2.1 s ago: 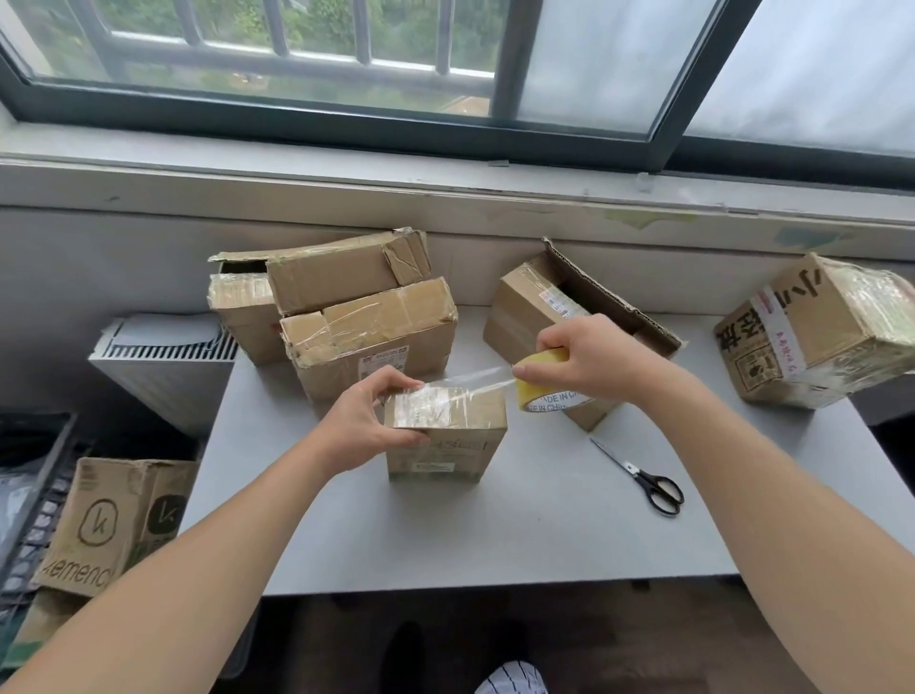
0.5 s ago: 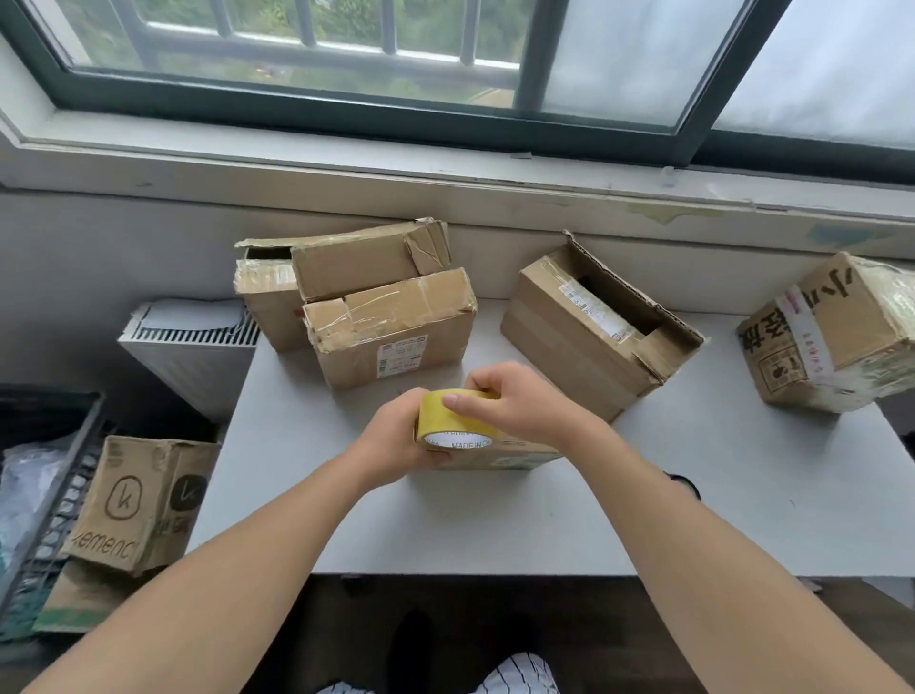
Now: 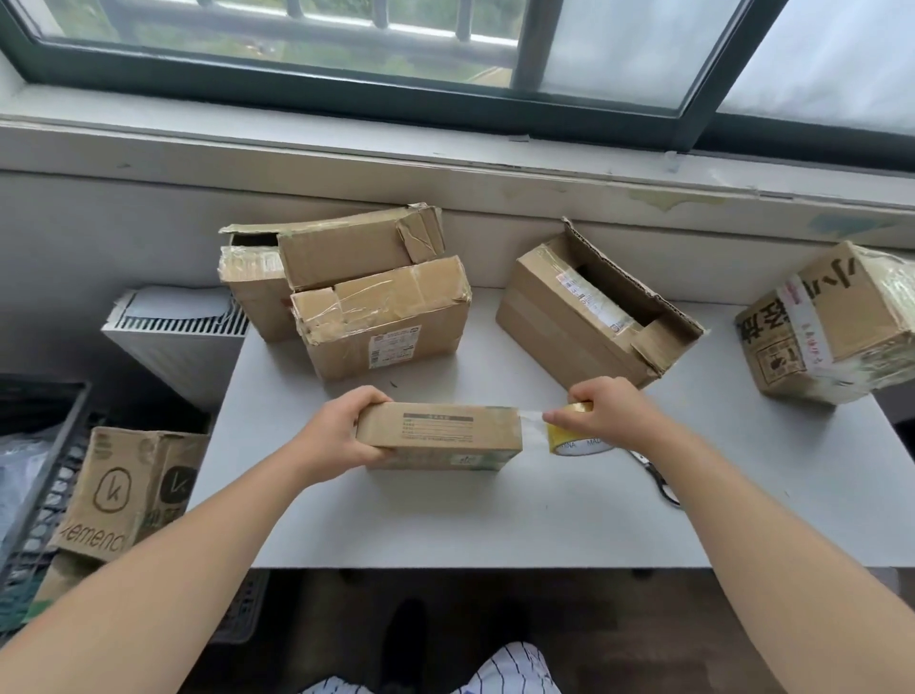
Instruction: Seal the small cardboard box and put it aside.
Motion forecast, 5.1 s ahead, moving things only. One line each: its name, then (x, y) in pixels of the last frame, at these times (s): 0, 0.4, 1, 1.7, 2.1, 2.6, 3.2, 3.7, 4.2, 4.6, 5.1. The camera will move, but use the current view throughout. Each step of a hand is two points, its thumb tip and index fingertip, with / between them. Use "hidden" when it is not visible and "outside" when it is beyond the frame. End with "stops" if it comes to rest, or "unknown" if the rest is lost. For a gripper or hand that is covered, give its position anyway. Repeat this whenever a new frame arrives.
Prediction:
small cardboard box: (440, 435) (444, 435) (424, 437) (475, 427) (447, 415) (450, 421) (469, 411) stops
yellow tape roll: (578, 431) (576, 429) (540, 439) (507, 372) (547, 390) (553, 403) (579, 363) (565, 356) (571, 374) stops
left hand: (393, 458)/(394, 414) (394, 454)/(397, 411) (520, 473)/(523, 394) (462, 425)/(454, 365) (431, 431)/(413, 380) (432, 433)/(416, 390) (450, 423)/(438, 352) (445, 419)/(422, 380) (434, 413)/(429, 370) (436, 414)/(425, 379) (435, 405)/(430, 381)
right hand: (544, 413)/(586, 423) (549, 410)/(586, 425) (528, 424)/(554, 437) (478, 348)/(527, 361) (487, 368)/(549, 375) (488, 388)/(542, 392) (515, 350)/(546, 339) (507, 340)/(527, 336) (515, 349)/(539, 351) (518, 357)/(554, 365) (519, 352)/(558, 363)

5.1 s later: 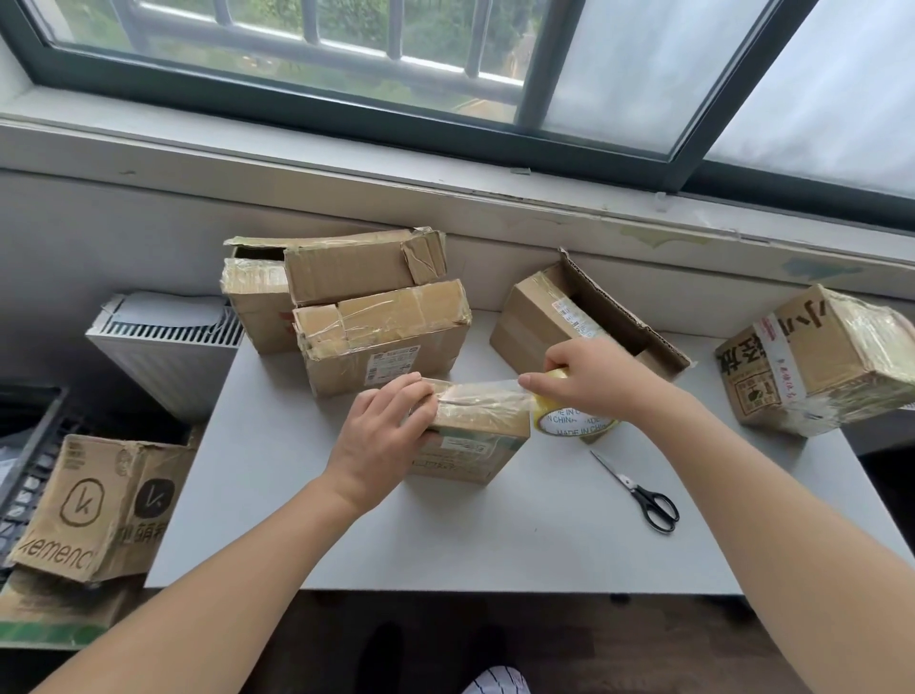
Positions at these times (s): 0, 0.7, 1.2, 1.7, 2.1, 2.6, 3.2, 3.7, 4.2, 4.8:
small cardboard box: (469, 431) (468, 431) (477, 435) (480, 436) (483, 438) (498, 441) (482, 436) (480, 434) (483, 430) (518, 445)
yellow tape roll: (570, 406) (560, 360) (576, 422) (574, 434) (573, 427) (567, 431) (566, 432) (573, 441) (568, 453) (585, 439)
left hand: (435, 425)/(431, 401) (430, 436)/(422, 408) (439, 425)/(451, 398) (419, 422)/(456, 396) (421, 434)/(464, 402) (474, 459)/(488, 404) (491, 459)/(526, 411) (529, 459)/(514, 398) (540, 457)/(514, 407) (530, 449)/(541, 399)
right hand: (520, 377)/(557, 389) (509, 335)/(552, 342) (535, 395)/(577, 409) (537, 400)/(574, 419) (536, 400)/(572, 415) (536, 400)/(563, 419) (537, 400)/(563, 421) (555, 410)/(571, 428) (543, 422)/(568, 446) (566, 403)/(595, 436)

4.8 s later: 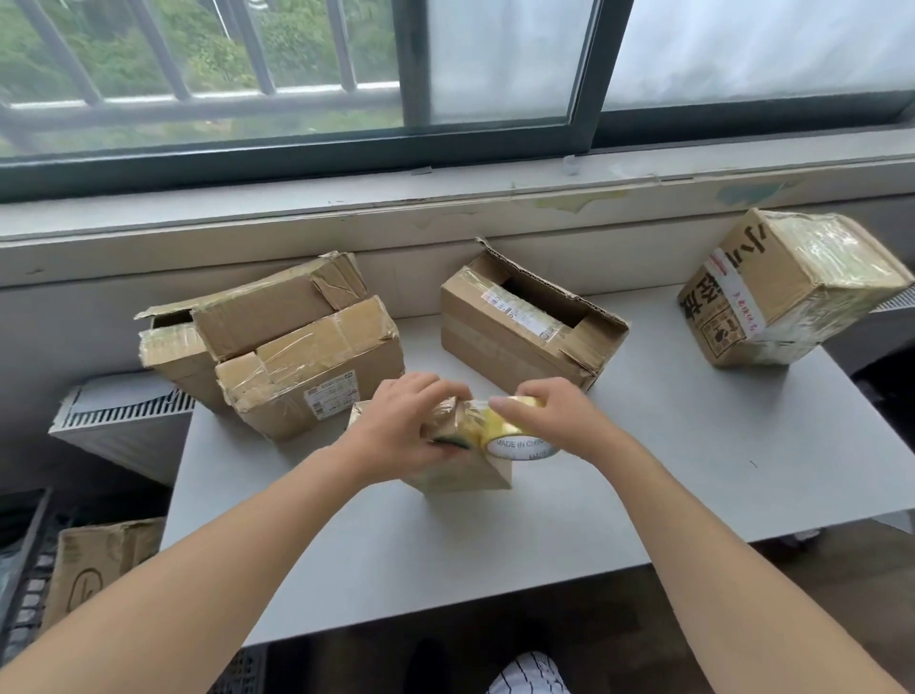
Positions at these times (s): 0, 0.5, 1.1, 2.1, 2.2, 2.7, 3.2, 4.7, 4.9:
small cardboard box: (450, 452) (413, 466) (414, 466) (405, 465) (401, 466) (473, 450) (416, 446) (419, 454) (435, 469)
yellow tape roll: (518, 429) (422, 445) (523, 442) (524, 446) (524, 446) (500, 383) (514, 406) (480, 420) (421, 429)
left hand: (464, 452)/(465, 400) (398, 487)/(385, 443) (369, 499)/(361, 456) (509, 482)/(487, 396) (506, 481)/(486, 405) (495, 437)/(471, 386) (408, 458)/(396, 413) (457, 450)/(437, 397) (412, 475)/(400, 420)
right hand: (489, 399)/(530, 423) (407, 435)/(449, 441) (490, 433)/(535, 434) (495, 432)/(527, 440) (496, 431)/(526, 442) (490, 352)/(531, 376) (465, 396)/(522, 390) (466, 385)/(505, 410) (400, 425)/(438, 427)

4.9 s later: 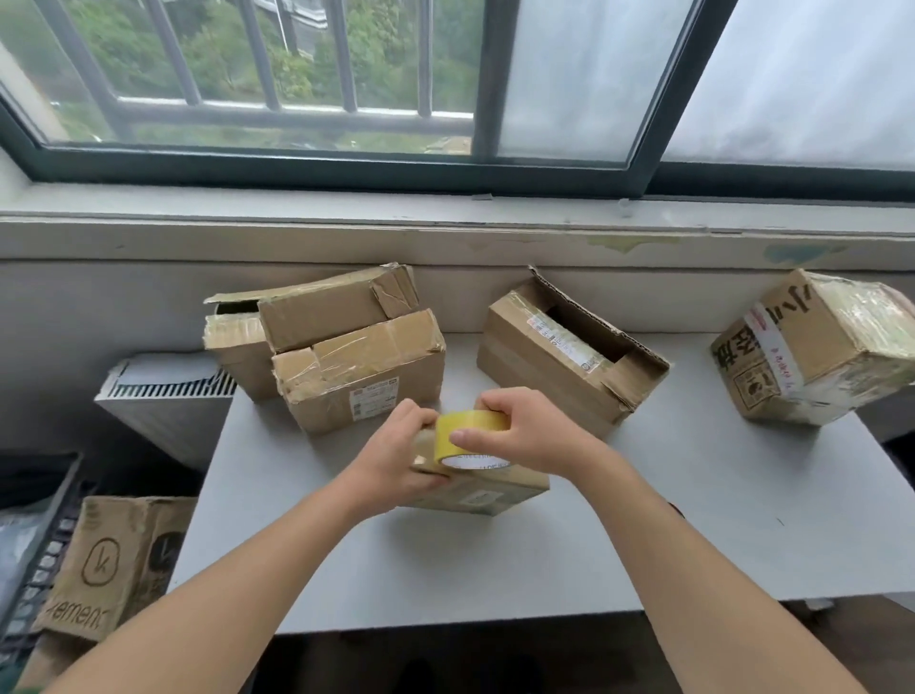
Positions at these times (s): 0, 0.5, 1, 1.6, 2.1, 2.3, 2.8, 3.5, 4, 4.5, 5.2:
small cardboard box: (475, 482) (411, 495) (429, 490) (418, 474) (478, 466) (434, 470) (401, 453) (397, 458) (415, 457) (391, 464) (411, 469)
yellow tape roll: (473, 441) (538, 473) (532, 489) (533, 489) (480, 417) (456, 421) (540, 445) (530, 458) (529, 462) (526, 470) (493, 537)
left hand: (452, 485)/(445, 430) (388, 510)/(390, 466) (385, 519)/(385, 471) (504, 505)/(492, 457) (486, 468)/(475, 396) (448, 476)/(433, 423) (422, 482)/(410, 430) (409, 432)/(407, 435) (503, 472)/(460, 399) (504, 482)/(495, 414) (480, 493)/(493, 464)
right hand: (454, 434)/(490, 441) (501, 461)/(547, 463) (496, 476)/(542, 482) (498, 474)/(544, 482) (460, 393)/(492, 411) (431, 401)/(475, 415) (496, 429)/(538, 440) (497, 434)/(536, 454) (494, 435)/(528, 455) (493, 437)/(529, 459) (493, 499)/(511, 523)

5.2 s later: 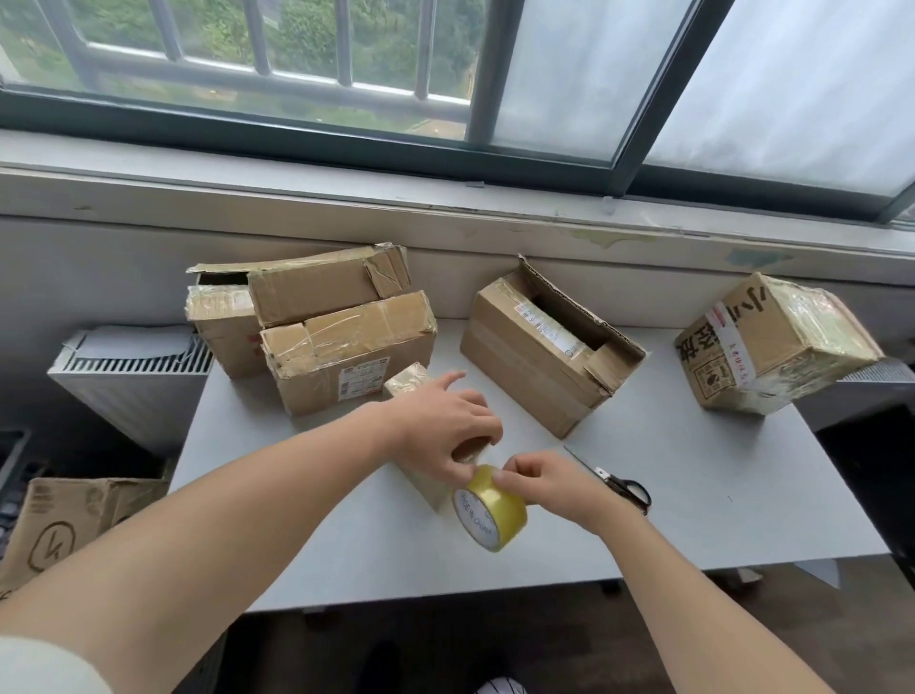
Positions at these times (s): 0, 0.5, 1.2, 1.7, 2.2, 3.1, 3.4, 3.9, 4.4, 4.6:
small cardboard box: (429, 436) (459, 419) (581, 438) stops
yellow tape roll: (489, 508) (485, 507) (485, 507) (479, 514) (471, 512) (470, 509) (460, 508) (463, 508) (452, 503) (453, 506)
black-handled scissors: (615, 482) (615, 482) (675, 481) (658, 482) (634, 516) (603, 479) (599, 485) (580, 482) (588, 504) (580, 501)
left hand: (475, 467)/(486, 441) (470, 447)/(479, 436) (470, 449)/(418, 404) (463, 458)/(437, 454) (457, 458)/(440, 468) (463, 455)/(460, 454) (454, 453)/(449, 453) (460, 455)/(457, 454) (446, 450)/(444, 449) (449, 452)/(447, 451)
right hand: (488, 473)/(504, 496) (597, 465)/(600, 469) (623, 486)/(641, 493) (613, 487)/(628, 493) (605, 523)/(613, 520) (546, 476)/(554, 478) (551, 485)/(563, 485) (532, 485)/(550, 482) (555, 504)/(572, 511) (550, 504)/(567, 510)

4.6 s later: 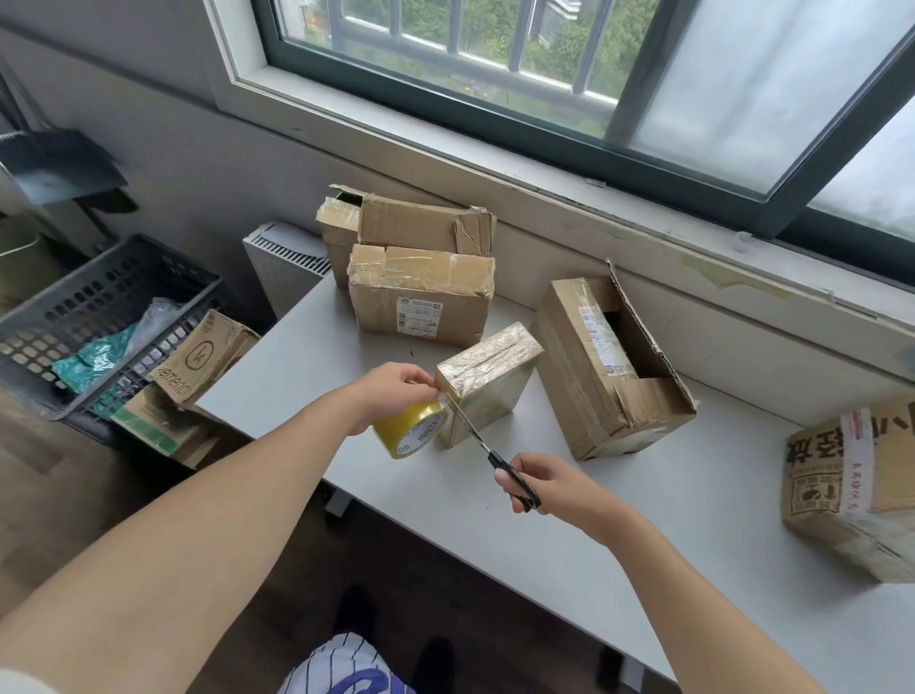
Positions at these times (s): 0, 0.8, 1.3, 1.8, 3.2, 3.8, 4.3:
small cardboard box: (488, 379) (488, 379) (488, 379) (488, 379) (488, 379) (505, 372) (505, 377)
yellow tape roll: (409, 425) (413, 426) (406, 432) (403, 433) (412, 454) (395, 461) (402, 431)
black-handled scissors: (493, 456) (491, 444) (478, 429) (484, 430) (504, 477) stops
left hand: (437, 391)/(439, 391) (443, 394)/(443, 392) (440, 398)/(439, 398) (435, 406)/(434, 409) (447, 429)/(448, 435) (431, 436)/(432, 443) (438, 410)/(440, 418)
right hand: (490, 469)/(511, 491) (487, 452)/(504, 472) (470, 436)/(495, 455) (478, 449)/(509, 455) (526, 395)/(527, 408) (486, 383)/(482, 354) (480, 380)/(486, 340)

